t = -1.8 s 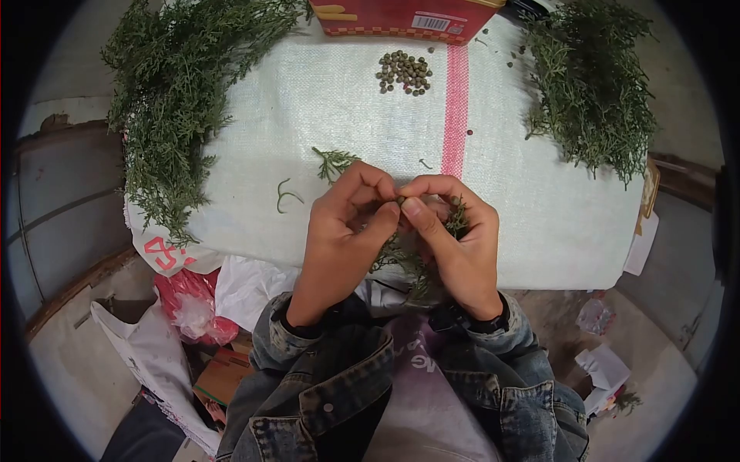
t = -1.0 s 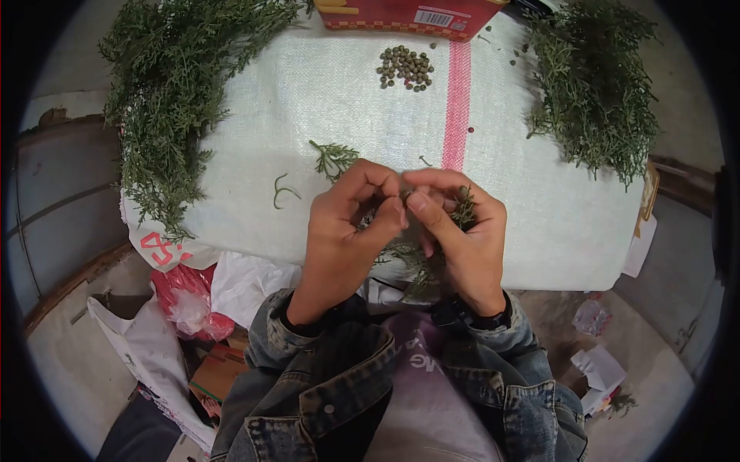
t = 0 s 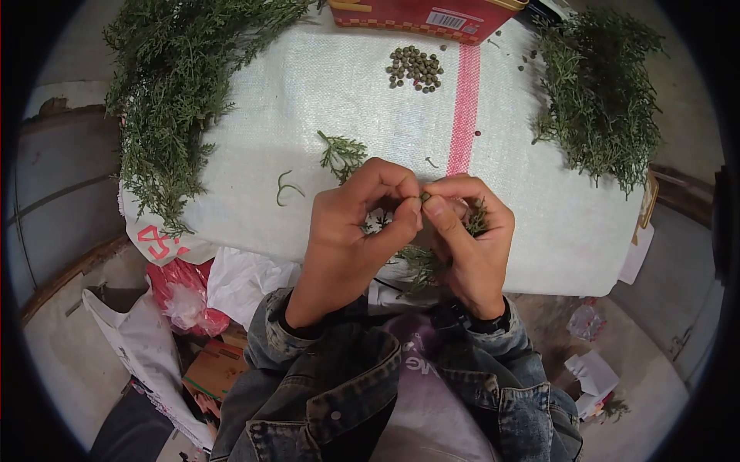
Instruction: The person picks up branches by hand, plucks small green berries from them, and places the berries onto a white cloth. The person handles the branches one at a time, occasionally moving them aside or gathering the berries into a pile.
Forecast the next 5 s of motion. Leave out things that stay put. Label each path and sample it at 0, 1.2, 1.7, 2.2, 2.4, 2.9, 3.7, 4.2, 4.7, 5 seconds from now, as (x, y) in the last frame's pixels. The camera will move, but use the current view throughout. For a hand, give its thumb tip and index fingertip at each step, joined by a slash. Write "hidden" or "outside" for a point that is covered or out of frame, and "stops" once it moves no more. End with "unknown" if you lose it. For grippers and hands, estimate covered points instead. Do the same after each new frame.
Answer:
bunch of green cypress sprigs: (449, 245) (571, 213) hidden hidden hidden (497, 225) (479, 271) (497, 270) (493, 274) (489, 271)
small green cypress sprig: (342, 155) (342, 155) (341, 198) (315, 208) (304, 210) (275, 239) (377, 256) (373, 253) (386, 268) (388, 266)
left hand: (411, 210)/(413, 199) (381, 226)/(397, 198) (341, 213)/(349, 194) (323, 211)/(325, 191) (319, 212)/(301, 182) (303, 220)/(274, 201) (401, 257)/(396, 244) (404, 240)/(404, 242) (427, 253)/(417, 249) (429, 250)/(420, 244)
right hand: (425, 215)/(427, 185) (630, 170)/(608, 149) (463, 109)/(461, 97) (441, 94)/(445, 87) (439, 90)/(443, 82) (446, 203)/(426, 181) (423, 256)/(422, 239) (443, 252)/(452, 222) (445, 262)/(459, 239) (439, 263)/(452, 239)

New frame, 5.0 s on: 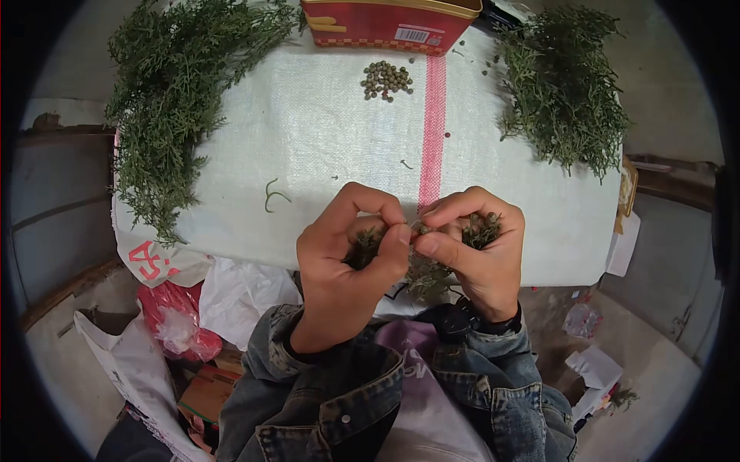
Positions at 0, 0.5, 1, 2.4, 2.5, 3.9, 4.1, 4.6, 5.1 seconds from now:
bunch of green cypress sprigs: (462, 245) (463, 247) (461, 242) (448, 248) (447, 249) (441, 260) (441, 259) (507, 226) hidden
small green cypress sprig: (368, 246) (370, 249) (367, 243) (354, 237) (354, 238) (343, 247) (342, 246) (419, 213) hidden
left hand: (403, 227)/(394, 222) (404, 227)/(393, 222) (402, 226)/(393, 218) (375, 229)/(372, 222) (377, 231)/(371, 222) (373, 248)/(366, 239) (373, 248)/(367, 239) (355, 216)/(355, 203) (320, 228)/(322, 223)
right hand: (415, 241)/(425, 219) (413, 240)/(423, 215) (411, 235)/(423, 214) (396, 243)/(403, 222) (394, 244)/(402, 223) (387, 261)/(393, 241) (386, 260)/(393, 240) (499, 219)/(497, 196) unknown

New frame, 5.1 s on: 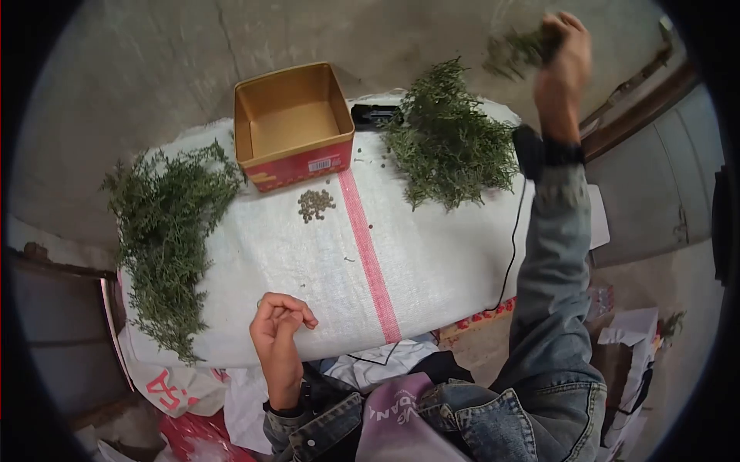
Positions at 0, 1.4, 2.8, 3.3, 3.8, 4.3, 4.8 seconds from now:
green cypress branch with berries: hidden hidden (79, 171) (96, 125) (154, 33) (124, 145) (392, 216)
feathery green cypress sprig: hidden hidden hidden hidden (180, 226) (280, 294) (280, 294)
left hand: (298, 315)/(298, 311) (246, 331)/(238, 308) (167, 301)/(127, 285) (128, 271)/(130, 262) (144, 278)/(130, 265) (184, 236)/(160, 221) (230, 304)/(188, 270)
right hand: (559, 23)/(559, 16) (172, 226)/(129, 163) (93, 152)/(80, 109) (116, 134)/(119, 95) (141, 44)/(154, 23) (157, 155)/(145, 119) (388, 247)/(375, 173)

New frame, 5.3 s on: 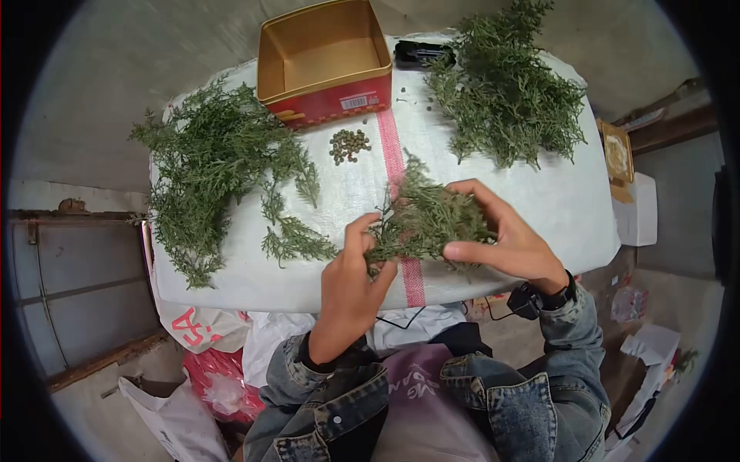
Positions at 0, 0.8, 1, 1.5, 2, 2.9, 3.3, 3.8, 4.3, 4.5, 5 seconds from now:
green cypress branch with berries: (422, 222) (379, 266) (363, 270) (341, 286) (338, 283) (366, 273) (364, 264) (349, 268) (342, 270) (332, 282) (317, 298)
slender green cypress sprig: hidden (380, 206) (380, 206) (380, 206) (378, 200) (417, 240) (411, 253) (407, 249) (404, 254) (441, 245) (441, 245)
forked green cypress branch: (457, 219) (484, 209) stops
left hand: (394, 268)/(367, 216) (376, 274)/(364, 228) (352, 275)/(348, 254) (331, 301)/(323, 279) (325, 273)/(333, 264) (357, 257)/(348, 253) (365, 249)/(352, 237) (348, 252)/(360, 242) (342, 258)/(351, 246) (345, 266)/(345, 252) (326, 283)/(325, 274)
right hand: (450, 248)/(445, 201) (423, 258)/(425, 210) (438, 253)/(439, 216) (459, 249)/(439, 218) (399, 239)/(379, 223) (406, 246)/(401, 232) (398, 260)/(393, 246) (385, 251)/(372, 228) (362, 262)/(351, 227) (394, 214)/(383, 190) (364, 151)/(368, 143)

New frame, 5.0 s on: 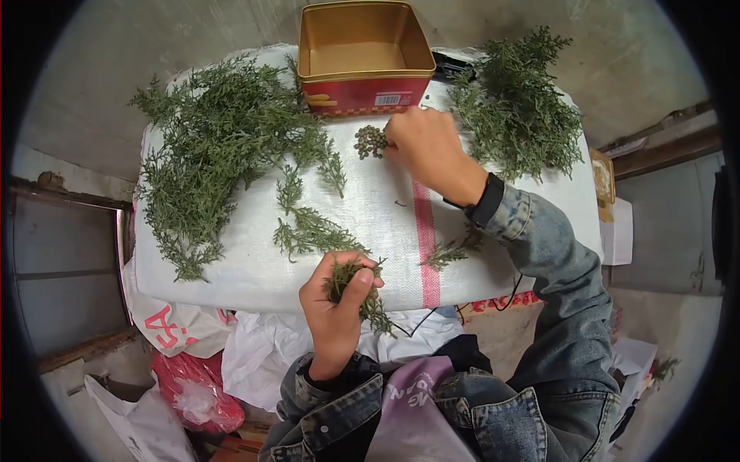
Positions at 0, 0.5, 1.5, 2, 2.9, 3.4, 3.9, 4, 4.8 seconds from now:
green cypress branch with berries: (355, 289) (355, 288) (405, 289) (356, 302) (364, 310) (398, 296) (388, 305) (389, 305) (393, 312)
left hand: (368, 272)/(364, 263) (381, 278)/(369, 269) (425, 276)/(417, 268) (342, 258)/(344, 252) (349, 270)/(355, 263) (411, 277)/(407, 275) (402, 289)/(398, 284) (404, 291)/(398, 285) (412, 295)/(404, 290)
right hand: (396, 146)/(402, 139) (405, 134)/(410, 130) (441, 272)/(442, 254) (431, 258)/(428, 246) (394, 248)/(395, 243) (425, 275)/(417, 269) (417, 290)/(411, 277) (417, 292)/(412, 279) (421, 297)/(417, 285)

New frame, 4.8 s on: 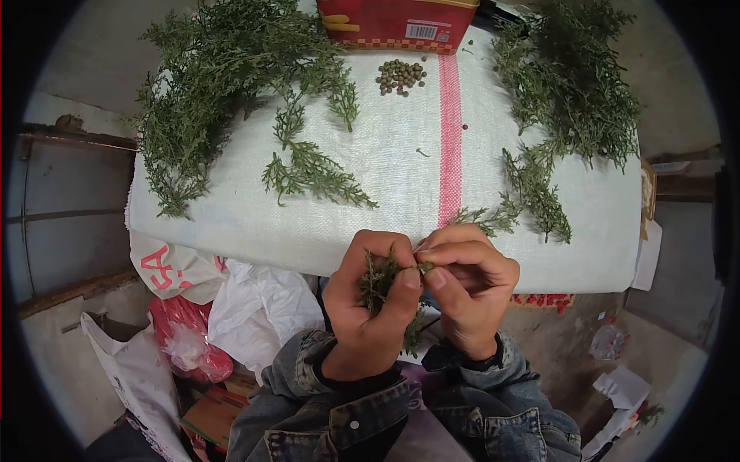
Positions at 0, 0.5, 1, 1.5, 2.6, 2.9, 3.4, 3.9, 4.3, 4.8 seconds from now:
green cypress branch with berries: (383, 289) (385, 284) (387, 281) (387, 271) (344, 264) (322, 249) (325, 266) (356, 271) (368, 269) (378, 269)
left hand: (413, 269)/(404, 260) (410, 266)/(401, 256) (413, 267)/(407, 254) (413, 257)/(406, 248) (355, 231)/(364, 226) (334, 218)/(347, 215) (338, 232)/(345, 218) (386, 247)/(384, 230) (400, 242)/(398, 228) (412, 246)/(411, 236)
right hand: (427, 274)/(425, 256) (423, 272)/(420, 253) (424, 267)/(421, 246) (423, 264)/(424, 239) (433, 77)/(438, 68) (427, 78)/(431, 70) (386, 249)/(374, 217) (414, 255)/(412, 223) (425, 254)/(428, 226) (430, 252)/(439, 232)

